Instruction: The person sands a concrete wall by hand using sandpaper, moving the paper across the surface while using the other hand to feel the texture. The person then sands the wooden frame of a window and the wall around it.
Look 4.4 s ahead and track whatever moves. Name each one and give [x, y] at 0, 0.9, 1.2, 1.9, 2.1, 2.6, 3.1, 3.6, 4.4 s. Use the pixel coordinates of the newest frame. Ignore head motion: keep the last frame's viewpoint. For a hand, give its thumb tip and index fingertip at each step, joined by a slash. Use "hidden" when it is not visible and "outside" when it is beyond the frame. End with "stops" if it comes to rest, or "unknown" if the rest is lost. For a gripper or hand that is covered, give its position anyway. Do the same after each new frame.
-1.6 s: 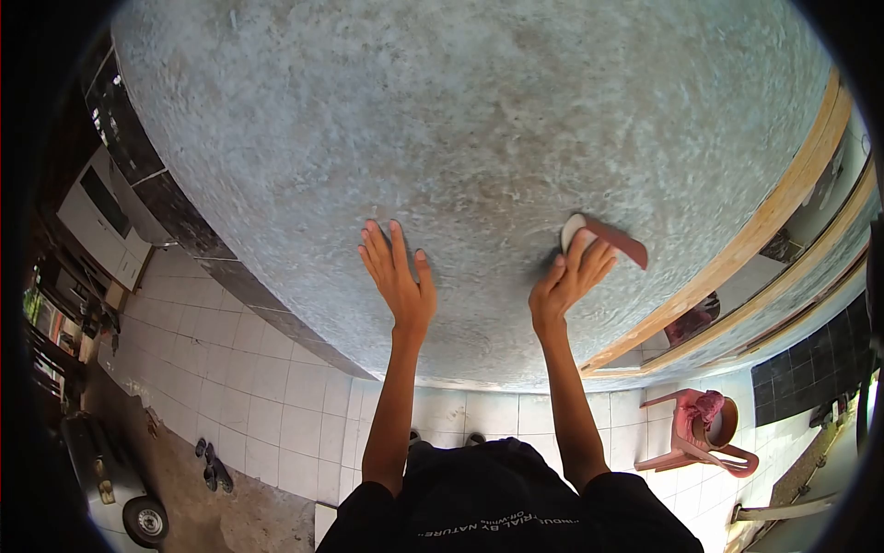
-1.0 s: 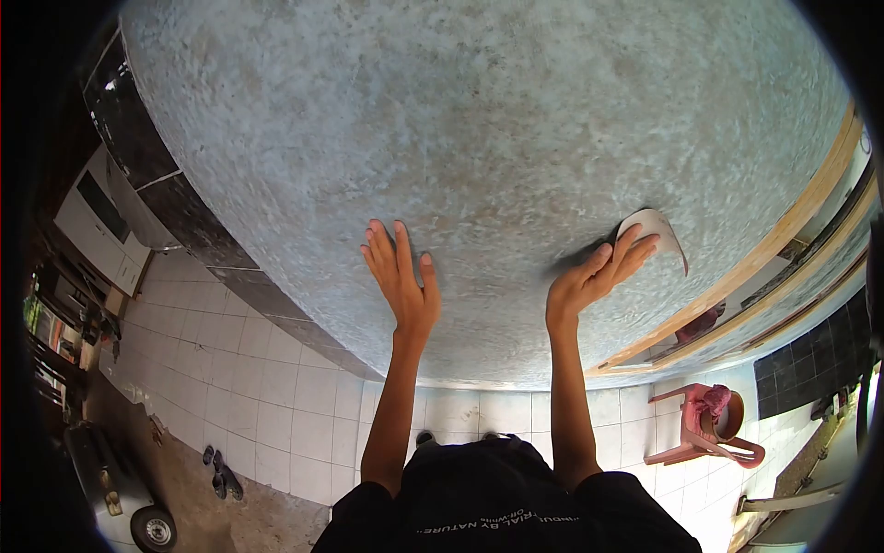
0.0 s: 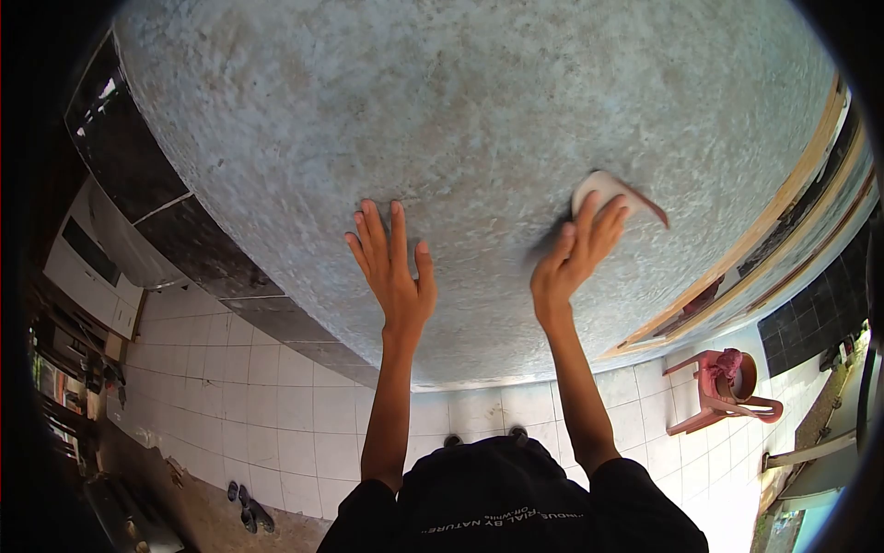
reddish-brown sandpaper sheet with white backing: [610, 199] [537, 255] [566, 249] [456, 264] [579, 276] [605, 303] [595, 302] [575, 302] [604, 309]
right hand: [567, 225]/[589, 191] [495, 273]/[521, 247] [523, 263]/[547, 238] [454, 287]/[468, 259] [542, 283]/[569, 268] [577, 288]/[596, 282] [563, 289]/[589, 290] [534, 294]/[566, 292] [574, 300]/[598, 298]

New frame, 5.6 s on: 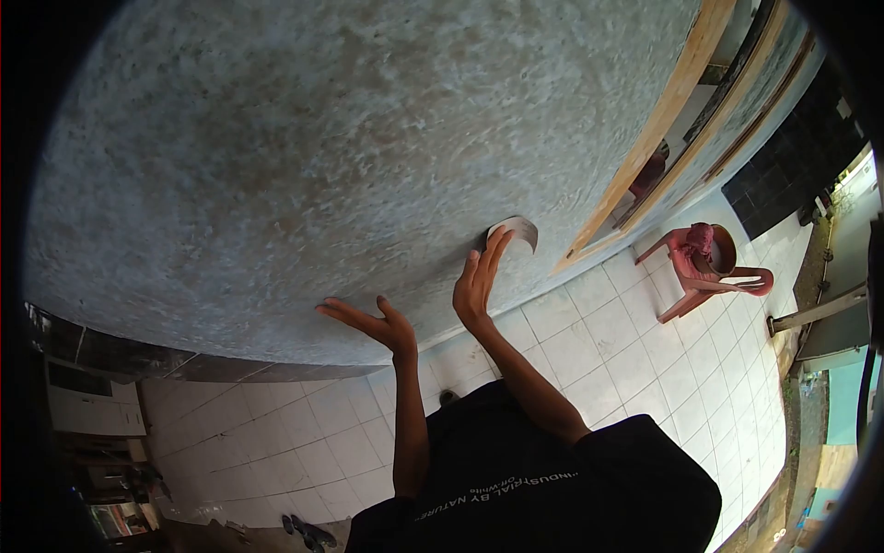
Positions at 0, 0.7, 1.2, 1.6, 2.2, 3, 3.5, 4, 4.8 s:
reddish-brown sandpaper sheet with white backing: [515, 232] [603, 204] [603, 202] [613, 195] [553, 212] [605, 184] [599, 182] [582, 197] [619, 174]
left hand: [378, 293]/[325, 300] [417, 282]/[355, 293] [436, 272]/[384, 282] [447, 273]/[395, 276] [447, 260]/[393, 272] [440, 261]/[384, 270] [439, 253]/[384, 258] stops
right hand: [472, 250]/[498, 226] [577, 201]/[592, 195] [574, 203]/[591, 195] [583, 192]/[600, 186] [509, 234]/[542, 209] [561, 189]/[586, 182] [558, 196]/[584, 177] [552, 207]/[577, 190] [575, 179]/[602, 170]

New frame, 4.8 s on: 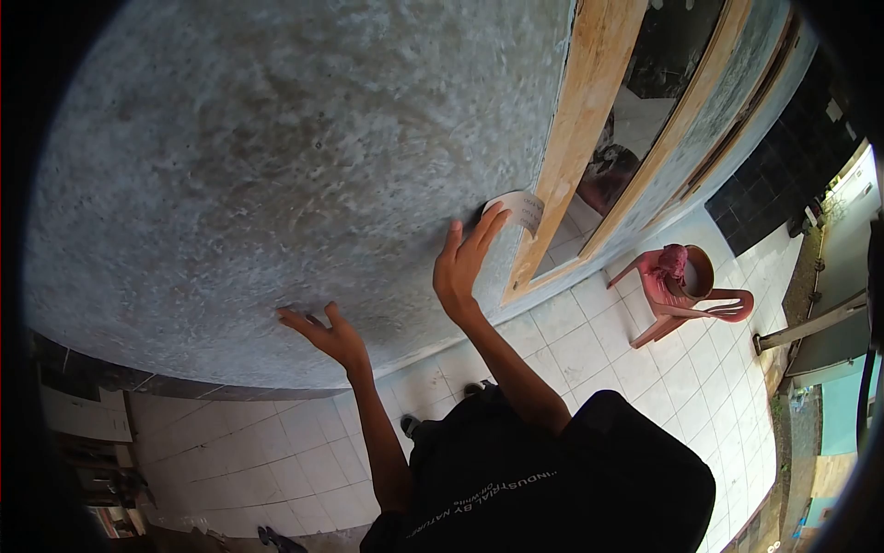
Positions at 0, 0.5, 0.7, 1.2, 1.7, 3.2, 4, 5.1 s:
reddish-brown sandpaper sheet with white backing: [515, 212] [488, 211] [521, 188] [550, 152] [558, 133] [496, 122] [363, 209] [200, 355]
right hand: [455, 224]/[499, 207] [421, 239]/[473, 209] [457, 210]/[508, 181] [485, 176]/[535, 146] [489, 161]/[541, 126] [425, 167]/[476, 118] [346, 259]/[332, 220] [396, 211]/[403, 167]

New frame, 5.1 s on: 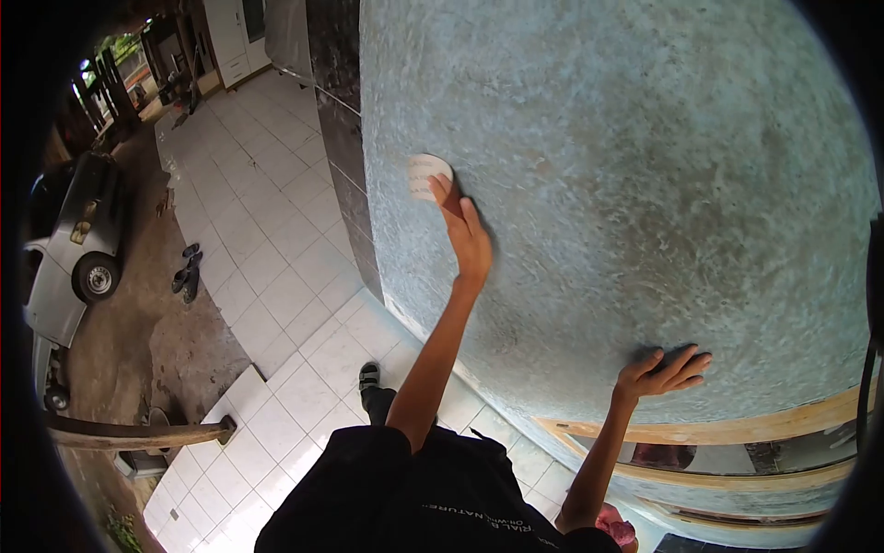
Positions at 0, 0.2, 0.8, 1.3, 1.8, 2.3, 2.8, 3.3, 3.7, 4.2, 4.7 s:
reddish-brown sandpaper sheet with white backing: [432, 181] [511, 223] [464, 193] [456, 200] [439, 184] [423, 181] [471, 165] [492, 197] [498, 179] [514, 147] [471, 70]
left hand: [466, 200]/[431, 182] [529, 253]/[509, 216] [491, 227]/[471, 193] [483, 232]/[462, 200] [463, 213]/[446, 181] [449, 207]/[431, 181] [495, 201]/[476, 160] [503, 232]/[498, 189] [507, 210]/[509, 167] [513, 183]/[527, 134] [496, 106]/[480, 61]
right hand: [663, 353]/[696, 346] [662, 354]/[694, 345] [663, 356]/[693, 345] [664, 350]/[694, 341] [667, 349]/[695, 342] [663, 347]/[695, 340] [601, 285]/[640, 268] [605, 291]/[638, 271] stops

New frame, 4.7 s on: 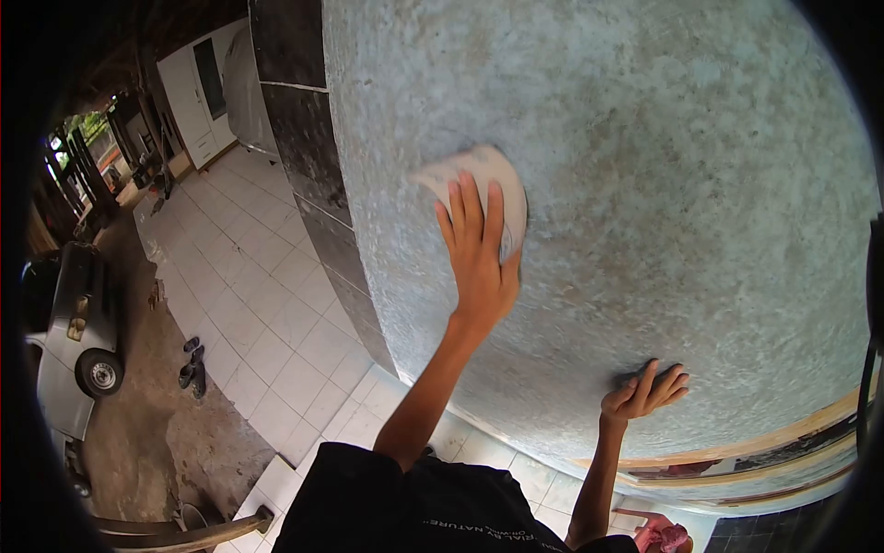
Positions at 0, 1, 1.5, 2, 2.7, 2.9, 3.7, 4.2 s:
reddish-brown sandpaper sheet with white backing: [481, 194] [436, 117] [472, 164] [444, 132] [485, 7] [520, 114] outside [617, 43]
left hand: [514, 233]/[490, 182] [480, 149]/[433, 80] [510, 202]/[477, 137] [504, 169]/[473, 98] [555, 66]/outside [570, 180]/[549, 96] [635, 67]/outside [658, 119]/[661, 26]

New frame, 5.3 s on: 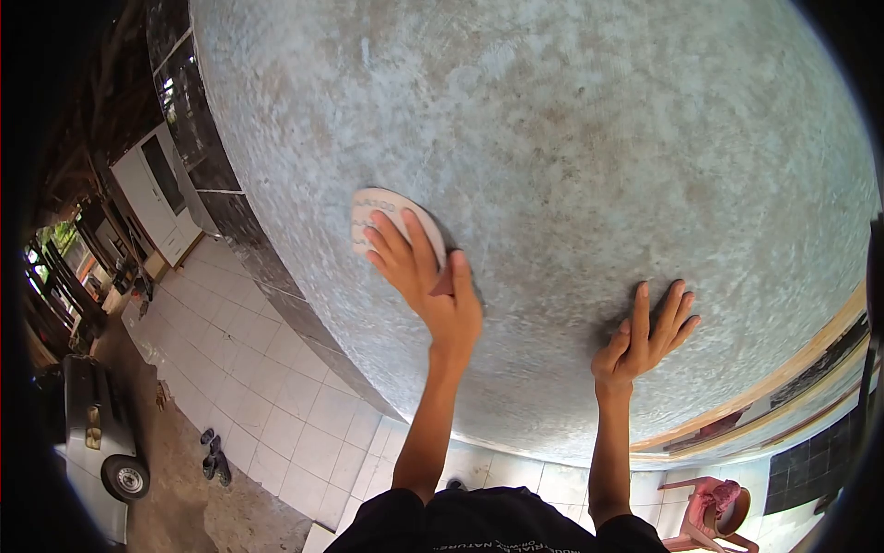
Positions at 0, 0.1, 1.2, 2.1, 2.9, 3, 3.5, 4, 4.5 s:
reddish-brown sandpaper sheet with white backing: [399, 236] [489, 272] [490, 351] [366, 338] [362, 352] [353, 353] [356, 358] [368, 372] [377, 380]
left hand: [459, 249]/[408, 209] [535, 300]/[510, 252] [509, 359]/[478, 336] [392, 336]/[368, 326] [373, 347]/[391, 356] [363, 347]/[369, 346] [369, 353]/[379, 353] [378, 368]/[394, 369] [383, 375]/[388, 375]
right hand: [631, 325]/[641, 281] [637, 328]/[651, 283] [639, 328]/[657, 288] [639, 326]/[658, 287] [638, 328]/[657, 288] [636, 328]/[655, 287] [631, 331]/[648, 290] [614, 338]/[633, 297] [502, 383]/[497, 361]

